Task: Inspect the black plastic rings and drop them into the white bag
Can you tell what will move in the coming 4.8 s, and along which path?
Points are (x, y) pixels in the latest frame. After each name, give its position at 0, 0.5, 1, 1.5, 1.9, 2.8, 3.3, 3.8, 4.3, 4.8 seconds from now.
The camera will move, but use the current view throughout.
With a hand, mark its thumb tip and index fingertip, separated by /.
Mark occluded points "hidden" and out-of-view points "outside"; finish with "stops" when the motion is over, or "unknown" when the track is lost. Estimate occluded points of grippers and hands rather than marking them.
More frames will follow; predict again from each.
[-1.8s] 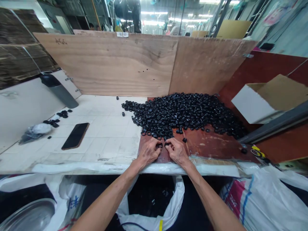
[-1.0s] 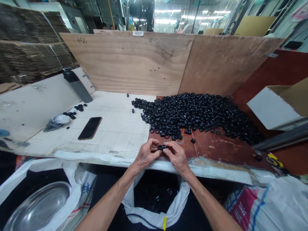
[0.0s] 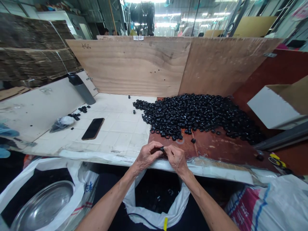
left hand: (162, 152)/(163, 148) (161, 151)/(162, 147) (160, 158)/(162, 154) (160, 147)/(158, 142) (167, 145)/(166, 133) (164, 153)/(165, 150) (164, 156)/(165, 150) (164, 156)/(164, 151) (165, 155)/(163, 151) (165, 156)/(166, 151)
right hand: (166, 149)/(164, 153) (165, 151)/(164, 151) (164, 155)/(163, 155) (175, 143)/(178, 138) (171, 141)/(172, 131) (175, 150)/(174, 147) (173, 152)/(170, 150) (169, 154)/(167, 150) stops

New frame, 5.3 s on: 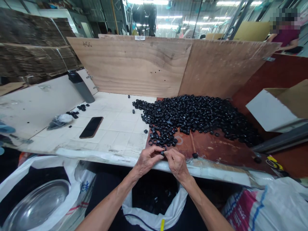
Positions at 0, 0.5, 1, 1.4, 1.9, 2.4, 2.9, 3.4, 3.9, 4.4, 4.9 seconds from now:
stack of black plastic rings: (163, 153) (163, 153) (163, 159) (162, 164) (163, 168) hidden hidden hidden hidden hidden hidden
black plastic ring: (195, 155) (195, 155) (195, 155) (195, 155) (195, 155) (191, 155) (169, 151) (166, 152) stops
left hand: (163, 156)/(163, 151) (163, 156)/(163, 150) (164, 161)/(164, 156) (161, 166)/(162, 161) (160, 172)/(164, 168) (164, 151)/(167, 148) (164, 153)/(165, 149) (166, 156)/(164, 149) (165, 156)/(165, 152) stops
right hand: (167, 153)/(163, 155) (165, 156)/(166, 158) (167, 158)/(165, 157) (166, 167)/(162, 164) (166, 169)/(165, 173) (192, 156)/(189, 156) (171, 154)/(169, 150) (170, 154)/(167, 151) (168, 155)/(166, 153) (169, 155)/(167, 158) (168, 156)/(168, 157)

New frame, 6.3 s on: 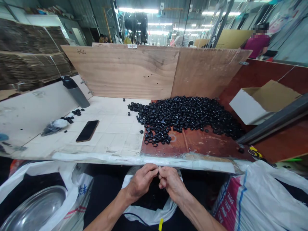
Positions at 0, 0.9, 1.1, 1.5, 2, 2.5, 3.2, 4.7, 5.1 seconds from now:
left hand: (153, 176)/(160, 173) (157, 149)/(157, 145) (157, 150)/(158, 145) (159, 153)/(157, 146) (158, 153)/(159, 147) (159, 153)/(159, 149) (158, 153)/(159, 148) (156, 149)/(156, 145) (159, 147)/(159, 143)
right hand: (159, 167)/(161, 178) (166, 148)/(164, 144) (165, 148)/(166, 147) (162, 151)/(162, 148) (162, 152)/(160, 149) (162, 152)/(160, 151) (163, 151)/(162, 157) (166, 145)/(164, 143) (164, 146)/(161, 144)

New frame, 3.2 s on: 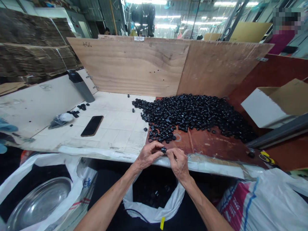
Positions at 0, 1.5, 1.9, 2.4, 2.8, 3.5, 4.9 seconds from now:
left hand: (163, 153)/(164, 148) (161, 148)/(160, 144) (163, 146)/(164, 142) (159, 145)/(161, 142) (161, 144)/(159, 142) (159, 144)/(159, 138) (164, 151)/(165, 146)
right hand: (168, 151)/(167, 157) (171, 145)/(169, 142) (169, 145)/(166, 143) (168, 147)/(168, 142) (167, 148)/(165, 144) stops

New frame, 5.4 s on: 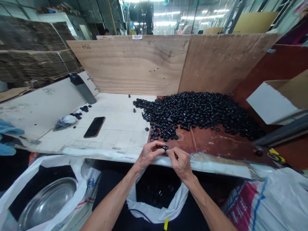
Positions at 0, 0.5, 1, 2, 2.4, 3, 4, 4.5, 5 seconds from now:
stack of black plastic rings: (165, 148) (166, 150) (163, 170) hidden hidden hidden hidden hidden hidden
left hand: (166, 150)/(166, 146) (166, 155)/(166, 149) (162, 175)/(163, 168) (158, 198)/(166, 199) (152, 146)/(150, 141) (163, 146)/(165, 141) (165, 147)/(164, 141) (164, 148)/(165, 143) (164, 148)/(165, 144)
right hand: (168, 151)/(167, 151) (169, 153)/(168, 155) (165, 168)/(165, 173) (164, 189)/(165, 192) (172, 145)/(170, 144) (177, 139)/(174, 136) (166, 146)/(166, 142) (167, 147)/(165, 144) (167, 148)/(166, 145)

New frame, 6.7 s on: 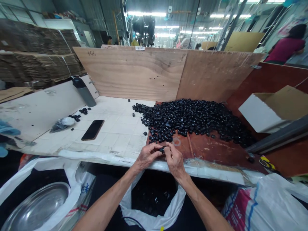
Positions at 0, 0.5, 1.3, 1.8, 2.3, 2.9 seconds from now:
stack of black plastic rings: (162, 150) (162, 150) (161, 158) (158, 160) (154, 166) hidden
left hand: (162, 152)/(163, 148) (162, 153)/(164, 149) (160, 162)/(161, 158) (158, 163)/(159, 159) (149, 169)/(156, 164) (152, 146)/(151, 142)
right hand: (166, 148)/(163, 150) (166, 151)/(163, 153) (164, 159)/(161, 158) (162, 160)/(160, 162) (155, 160)/(156, 170) (160, 151)/(158, 147)

